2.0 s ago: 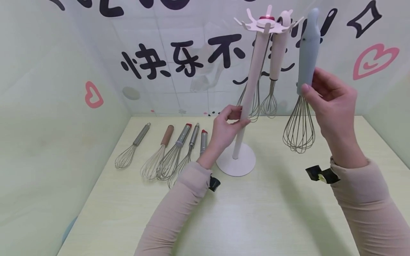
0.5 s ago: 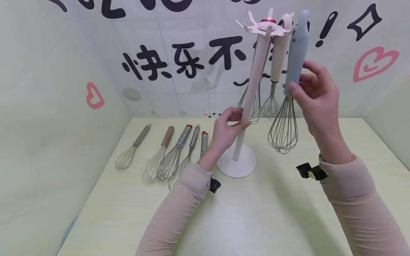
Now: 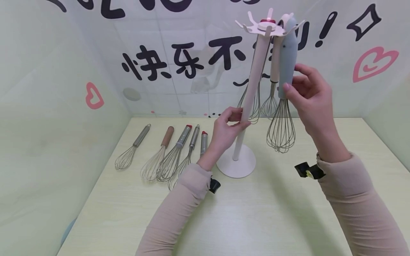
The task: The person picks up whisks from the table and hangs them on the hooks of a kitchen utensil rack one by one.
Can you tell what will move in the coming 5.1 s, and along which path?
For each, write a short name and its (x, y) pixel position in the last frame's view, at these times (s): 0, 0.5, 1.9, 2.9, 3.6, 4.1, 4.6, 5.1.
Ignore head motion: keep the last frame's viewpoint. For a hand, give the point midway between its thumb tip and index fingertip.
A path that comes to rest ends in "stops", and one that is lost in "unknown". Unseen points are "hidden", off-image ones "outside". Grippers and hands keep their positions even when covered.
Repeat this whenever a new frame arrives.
light blue handled whisk: (285, 87) (277, 87) (284, 83) stops
steel whisk with red end cap: (203, 153) (203, 153) (203, 153) (203, 153) (203, 153) (204, 163) stops
right hand: (281, 75) (272, 81) (285, 60) (287, 32) (280, 27) stops

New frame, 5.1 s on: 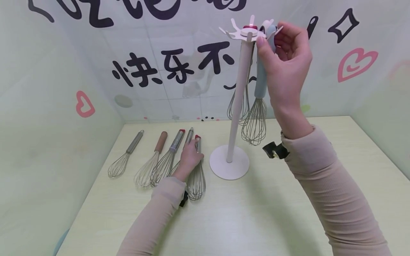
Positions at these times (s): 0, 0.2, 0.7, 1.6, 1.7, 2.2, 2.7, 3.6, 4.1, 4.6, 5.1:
steel whisk with red end cap: (197, 166) (197, 166) (196, 163) (202, 155) (203, 154) (203, 150) (203, 141) (205, 121) (207, 114) (205, 106) (204, 97)
left hand: (194, 148) (193, 148) (193, 144) (199, 135) (199, 135) (199, 130) (199, 122) (201, 100) (201, 94) (201, 88) (200, 79)
right hand: (262, 33) (262, 33) (264, 34) (267, 32) (267, 32) (269, 31) (270, 31) (272, 28) stops

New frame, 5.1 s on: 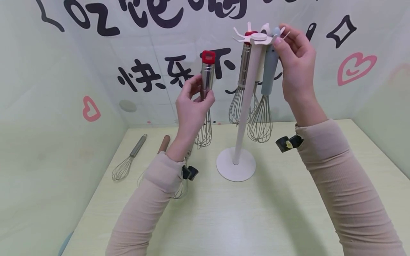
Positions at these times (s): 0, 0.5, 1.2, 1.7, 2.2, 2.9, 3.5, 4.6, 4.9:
steel whisk with red end cap: (206, 100) (207, 95) (210, 85) (214, 79) (217, 78) (214, 78) (209, 74) (229, 83) (230, 84)
left hand: (202, 84) (205, 77) (209, 68) (214, 61) (216, 59) (216, 62) (212, 60) (225, 78) (226, 81)

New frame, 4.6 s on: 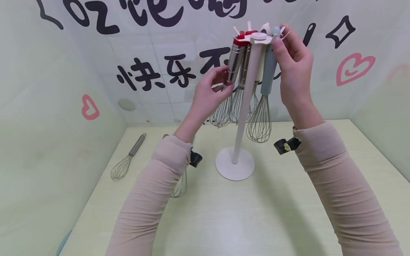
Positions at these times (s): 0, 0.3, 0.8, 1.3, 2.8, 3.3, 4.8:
slim steel whisk with hanging loop: (184, 169) (184, 169) (184, 169) (184, 169) (184, 169) (186, 160) (189, 157)
left hand: (225, 77) (226, 81) (210, 90) (194, 104) (183, 139) stops

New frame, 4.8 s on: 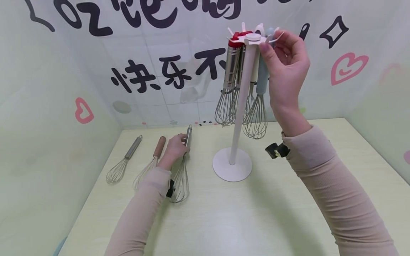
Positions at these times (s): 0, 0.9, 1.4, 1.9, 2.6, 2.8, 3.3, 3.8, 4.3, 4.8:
slim steel whisk with hanging loop: (184, 161) (189, 146) (189, 132) (193, 116) (202, 101) (204, 98) (210, 97) stops
left hand: (182, 141) (185, 126) (185, 112) (188, 97) (195, 82) (198, 81) (204, 80) (204, 80) (206, 81) (207, 83)
right hand: (261, 39) (263, 38) (259, 40) (253, 42) (254, 39) (261, 36) (258, 35) (256, 36) (255, 37) unknown

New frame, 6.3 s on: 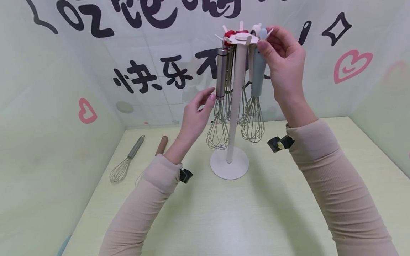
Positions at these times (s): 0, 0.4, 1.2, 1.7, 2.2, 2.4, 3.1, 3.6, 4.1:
left hand: (209, 93) (195, 100) (176, 124) (172, 130) (174, 135) (176, 135) (172, 140) (170, 145) (171, 147)

